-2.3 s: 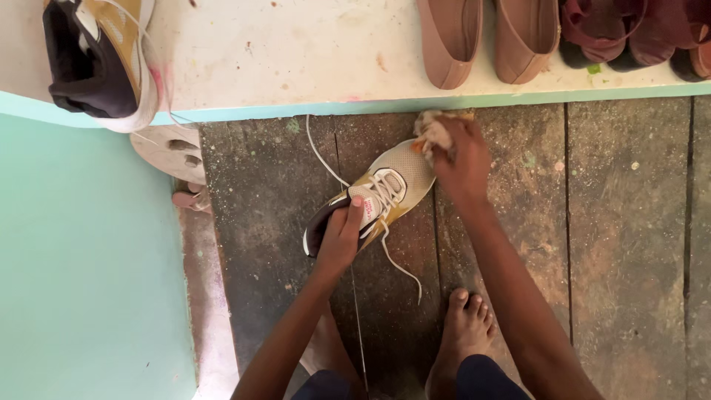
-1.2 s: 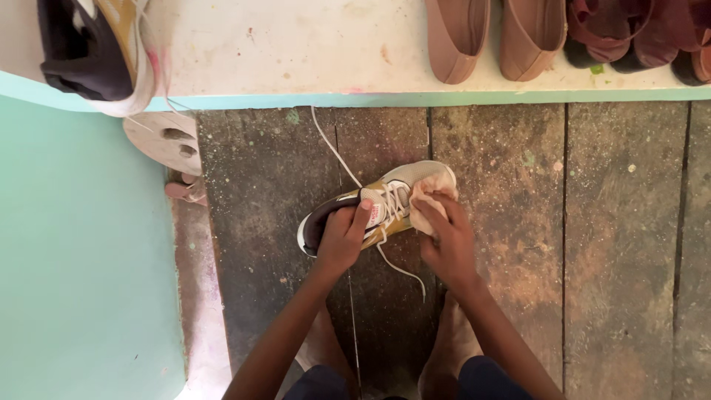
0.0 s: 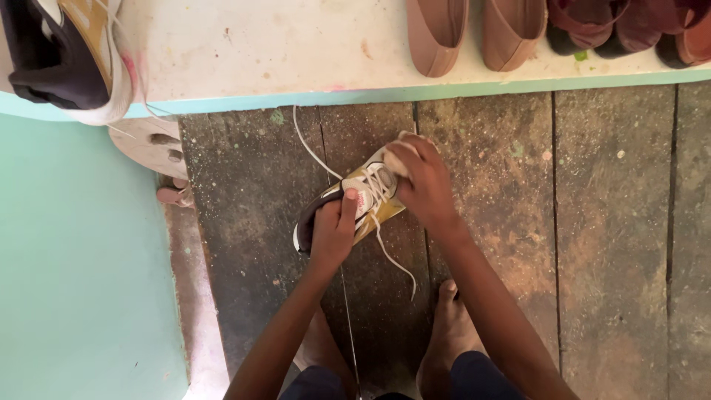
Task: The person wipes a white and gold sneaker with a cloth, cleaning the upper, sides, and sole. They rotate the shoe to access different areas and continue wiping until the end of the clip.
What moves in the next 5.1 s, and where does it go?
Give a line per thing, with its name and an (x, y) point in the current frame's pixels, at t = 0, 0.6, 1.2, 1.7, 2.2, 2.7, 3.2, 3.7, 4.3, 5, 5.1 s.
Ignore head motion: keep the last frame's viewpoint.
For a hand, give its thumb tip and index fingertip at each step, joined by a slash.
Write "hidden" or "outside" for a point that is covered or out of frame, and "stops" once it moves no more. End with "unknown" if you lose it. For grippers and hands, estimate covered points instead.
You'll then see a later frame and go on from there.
stained beige cloth: (402, 157) (418, 188) (416, 187) (418, 154) (406, 214) (421, 158) (412, 196) (389, 190) (393, 155) (413, 151) (411, 155)
left hand: (352, 192)/(354, 221) (351, 192)/(355, 213) (352, 197)/(356, 217) (349, 196)/(355, 218) (350, 197)/(355, 218) (349, 199)/(355, 220) (349, 196)/(363, 197) (346, 201)/(364, 193) (350, 198)/(374, 198) (348, 195)/(374, 196) (347, 194)/(372, 192)
right hand: (401, 170)/(390, 145) (427, 209)/(420, 177) (423, 214)/(409, 191) (421, 170)/(418, 138) (412, 233)/(414, 210) (432, 169)/(433, 142) (421, 212)/(422, 190) (393, 208)/(385, 178) (402, 168)/(400, 141) (424, 167)/(424, 144) (413, 178)/(422, 150)

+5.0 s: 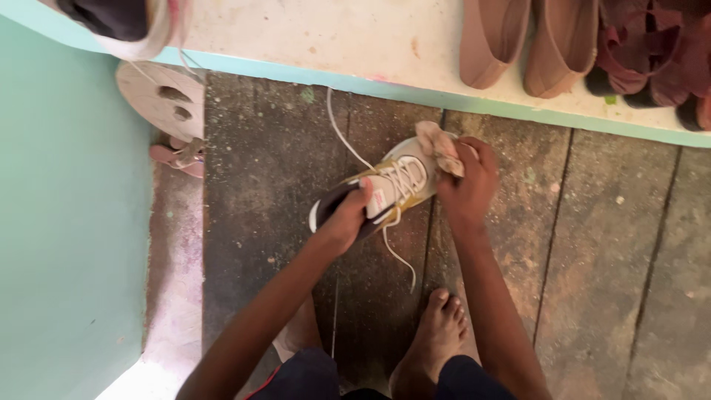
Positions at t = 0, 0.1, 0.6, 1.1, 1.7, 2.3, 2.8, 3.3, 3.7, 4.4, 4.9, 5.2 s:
stained beige cloth: (440, 149) (437, 152) (418, 177) (394, 188) (458, 163) (453, 161) (412, 182) (433, 170) (409, 178) (411, 191) (446, 166) (402, 184)
left hand: (364, 180)/(386, 187) (364, 179)/(385, 183) (364, 183)/(388, 186) (367, 182)/(389, 187) (373, 181)/(393, 192) (382, 183)/(392, 193) stops
right hand: (447, 167)/(453, 143) (434, 175)/(448, 149) (419, 193)/(436, 164) (386, 231)/(382, 189) (440, 185)/(454, 159) (455, 168)/(463, 146) (410, 208)/(407, 179) (428, 188)/(443, 157) (407, 207)/(407, 186) (401, 214)/(414, 182) (457, 186)/(461, 172) (410, 215)/(403, 192)

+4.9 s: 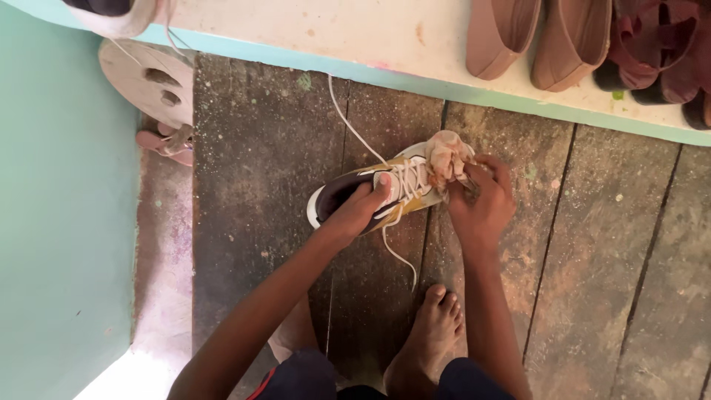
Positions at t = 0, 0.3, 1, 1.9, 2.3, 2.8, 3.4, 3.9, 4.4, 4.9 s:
stained beige cloth: (448, 159) (404, 178) (409, 175) (402, 186) (470, 156) (410, 190) (399, 202) (454, 162) (455, 167) (402, 191)
left hand: (384, 175)/(383, 184) (381, 175)/(391, 185) (382, 174)/(389, 191) (376, 175)/(396, 187) (375, 172)/(388, 182) (377, 175)/(394, 186) (376, 174)/(396, 183) (381, 175)/(395, 182) (378, 175)/(389, 182) (377, 175)/(397, 191)
right hand: (459, 180)/(463, 165) (411, 211)/(405, 187) (411, 202)/(412, 187) (403, 217)/(401, 190) (470, 172)/(472, 153) (410, 217)/(411, 193) (404, 231)/(395, 201) (456, 182)/(459, 161) (455, 183)/(457, 162) (394, 217)/(394, 196)

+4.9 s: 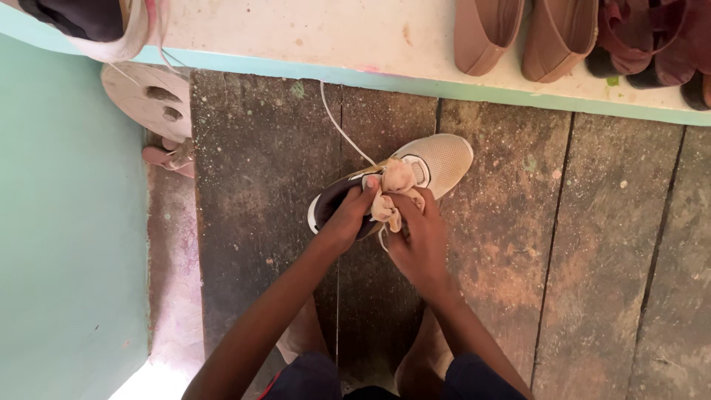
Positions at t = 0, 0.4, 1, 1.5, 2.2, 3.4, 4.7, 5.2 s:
stained beige cloth: (396, 193) (454, 155) (421, 172) (397, 186) (424, 159) (390, 191) (453, 166) (405, 159)
left hand: (371, 178)/(394, 192) (371, 178)/(386, 185) (371, 179)/(384, 186) (370, 176)/(395, 191) (367, 177)/(389, 182) stops
right hand: (389, 219)/(388, 198) (462, 162)/(463, 141) (423, 190)/(427, 173) (391, 217)/(394, 191) (419, 185)/(429, 160) (379, 232)/(378, 212) (445, 188)/(479, 155) (416, 159)/(416, 127)

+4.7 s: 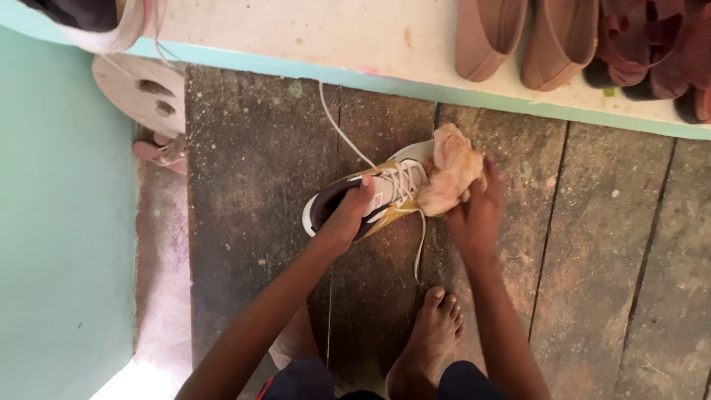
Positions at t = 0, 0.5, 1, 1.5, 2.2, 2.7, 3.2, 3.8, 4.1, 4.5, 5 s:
white and gold sneaker: (386, 190) (385, 192) (390, 204) (390, 196) (386, 191) (383, 185) (382, 186) (386, 189) stops
stained beige cloth: (450, 170) (402, 162) (425, 197) (440, 194) (429, 189) (447, 168) (413, 160) (449, 124) (437, 189) (447, 136) (424, 209)
left hand: (365, 177)/(385, 181) (363, 175)/(387, 182) (380, 184)/(398, 196) (366, 179)/(382, 186) (371, 179)/(386, 192) (366, 178)/(378, 182) (370, 176)/(384, 185) (372, 179)/(386, 186) (371, 178)/(384, 192) (373, 177)/(386, 190) (365, 176)/(381, 183)
right hand: (442, 192)/(475, 159) (413, 162)/(414, 130) (428, 225)/(429, 203) (433, 224)/(439, 197) (418, 204)/(432, 176) (474, 127)/(460, 123) (443, 149)/(442, 132) (453, 139)/(456, 125) (425, 216)/(432, 199) (455, 143)/(461, 127) (416, 223)/(420, 206)

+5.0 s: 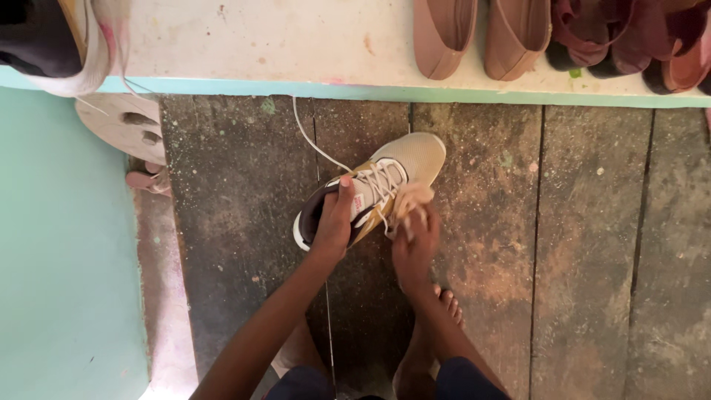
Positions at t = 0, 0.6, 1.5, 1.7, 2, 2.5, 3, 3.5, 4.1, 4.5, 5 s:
white and gold sneaker: (370, 191) (366, 183) (367, 190) (363, 190) (361, 192) (365, 191) (366, 185) (360, 177) (362, 175) stops
stained beige cloth: (409, 207) (399, 202) (420, 175) (417, 136) (416, 141) (434, 146) (382, 232) (415, 166) (369, 289) (376, 263) (401, 246)
left hand: (343, 181)/(363, 186) (337, 178)/(359, 180) (348, 178)/(364, 176) (348, 174)/(369, 188) (346, 178)/(364, 178) (347, 177)/(370, 189) (327, 180)/(351, 177) (327, 177)/(353, 171) (351, 188)/(363, 178) (342, 242)/(342, 220) (297, 210)/(326, 201)
right hand: (403, 221)/(404, 204) (392, 223)/(403, 196) (406, 196)/(425, 171) (413, 151)/(425, 121) (420, 162)/(417, 132) (448, 144)/(443, 116) (374, 246)/(383, 238) (417, 165)/(426, 142) (393, 277)/(371, 251) (389, 257)/(382, 237) (394, 261)/(391, 236)

